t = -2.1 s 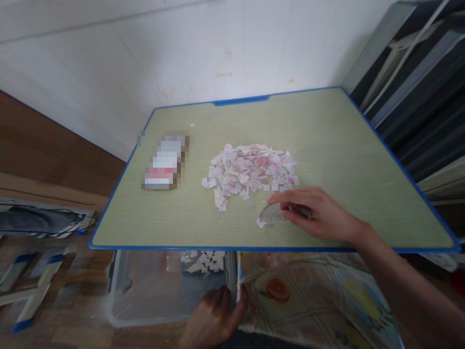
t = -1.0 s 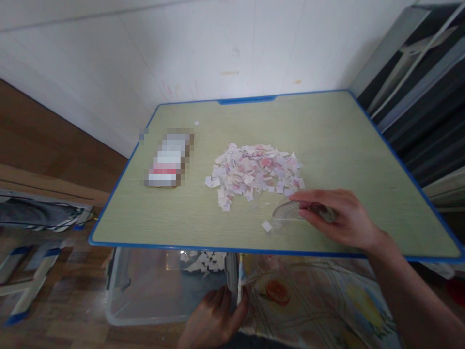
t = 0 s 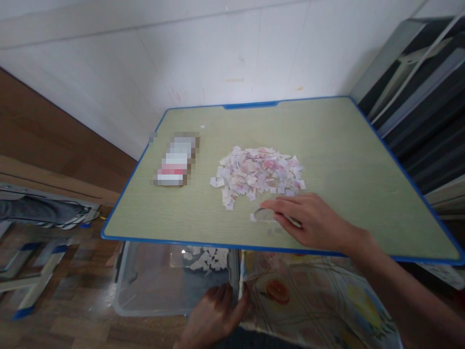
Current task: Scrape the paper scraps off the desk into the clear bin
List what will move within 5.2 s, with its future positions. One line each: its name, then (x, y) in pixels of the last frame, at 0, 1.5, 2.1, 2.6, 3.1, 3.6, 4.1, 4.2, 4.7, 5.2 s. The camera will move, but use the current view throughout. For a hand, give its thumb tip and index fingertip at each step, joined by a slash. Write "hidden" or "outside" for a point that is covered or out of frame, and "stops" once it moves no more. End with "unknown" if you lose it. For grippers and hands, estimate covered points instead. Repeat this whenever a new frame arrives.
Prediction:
clear plastic protractor: (270, 215) (281, 200) (280, 195) (275, 211) (255, 213) (271, 223) (294, 202) (287, 204) (271, 226) (275, 241)
small white paper scrap: (254, 217) (247, 225) stops
right hand: (277, 216)/(260, 210) (288, 202)/(288, 204) (286, 200)/(285, 201) (281, 208)/(283, 212) (268, 208)/(262, 213) (286, 214)/(276, 222) (307, 208)/(293, 198) (299, 208)/(285, 199) (279, 223)/(263, 219) (286, 242)/(267, 235)

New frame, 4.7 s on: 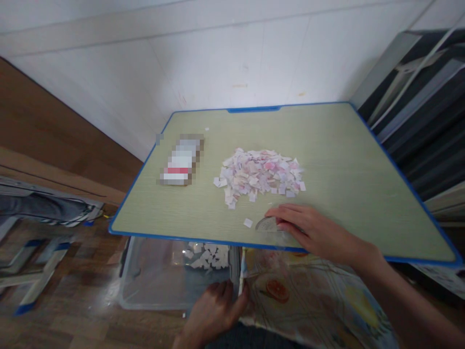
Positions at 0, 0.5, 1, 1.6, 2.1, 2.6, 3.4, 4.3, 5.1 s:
clear plastic protractor: (271, 225) (275, 239) (273, 238) (283, 207) (279, 207) (283, 216) (286, 226) (293, 191) (294, 193)
small white paper scrap: (248, 223) (248, 223) (248, 223) (264, 210) (264, 217) (269, 230) (267, 241) hidden hidden
right hand: (279, 222)/(263, 218) (286, 240)/(267, 233) (285, 240)/(266, 231) (292, 204)/(276, 192) (287, 204)/(272, 197) (287, 213)/(273, 206) (290, 221)/(276, 217) (302, 196)/(298, 180) (303, 196)/(296, 191)

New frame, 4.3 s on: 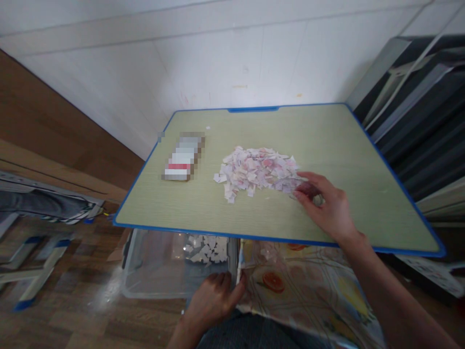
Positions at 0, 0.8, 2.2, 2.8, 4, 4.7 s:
clear plastic protractor: (290, 186) (290, 189) (290, 201) (292, 222) (293, 211) (278, 207)
right hand: (298, 191)/(295, 176) (299, 191)/(293, 187) (304, 202)/(292, 194) (299, 219)/(288, 211) (302, 213)/(295, 202) (286, 207)/(276, 199)

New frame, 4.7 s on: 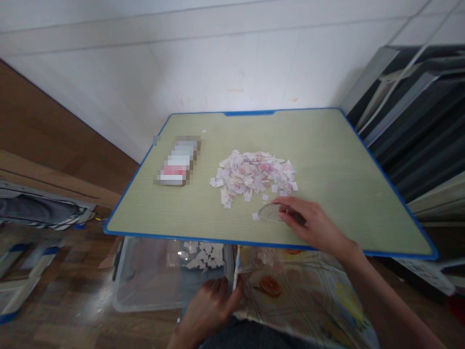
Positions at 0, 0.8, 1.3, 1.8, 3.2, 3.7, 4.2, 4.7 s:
clear plastic protractor: (275, 212) (290, 187) (289, 199) (270, 210) (233, 225) (215, 228) (248, 203) (249, 207)
left hand: (219, 300)/(241, 281) (219, 299)/(241, 280) (219, 298)/(241, 280) (220, 298)/(240, 279) (233, 304)/(245, 293) stops
right hand: (283, 212)/(273, 204) (295, 195)/(289, 183) (300, 203)/(293, 193) (278, 213)/(267, 204) (242, 224)/(231, 219) (223, 228)/(215, 226) (256, 205)/(251, 203) (253, 207)/(253, 212)

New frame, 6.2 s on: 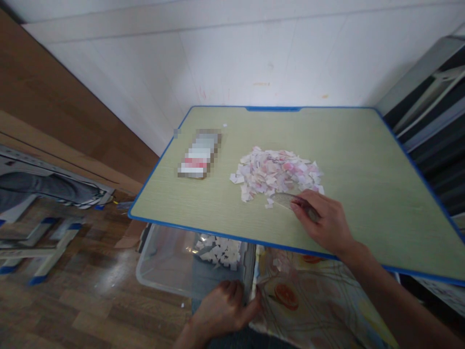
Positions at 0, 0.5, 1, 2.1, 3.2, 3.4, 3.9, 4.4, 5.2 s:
clear plastic protractor: (286, 202) (294, 206) (292, 207) (287, 217) (292, 199) (290, 198) (298, 202) (308, 207) (274, 220)
right hand: (294, 204)/(294, 212) (301, 209)/(302, 216) (300, 211)/(301, 217) (297, 219)/(296, 225) (298, 203)/(299, 207) (296, 203)/(297, 207) (306, 206)/(306, 212) (316, 209)/(316, 214) (283, 222)/(281, 228)

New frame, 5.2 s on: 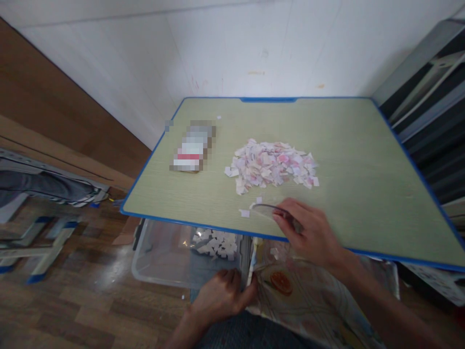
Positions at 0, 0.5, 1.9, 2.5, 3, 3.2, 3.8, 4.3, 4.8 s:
clear plastic protractor: (268, 211) (241, 214) (233, 213) (265, 200) (292, 190) (286, 191) (281, 207) (305, 242) (324, 209)
right hand: (277, 214)/(275, 220) (249, 218)/(248, 223) (239, 217)/(237, 221) (230, 233)/(228, 237) (303, 195)/(298, 197) (296, 193)/(290, 195) (296, 203)/(287, 211) (323, 237)/(308, 244) (339, 215)/(337, 215)

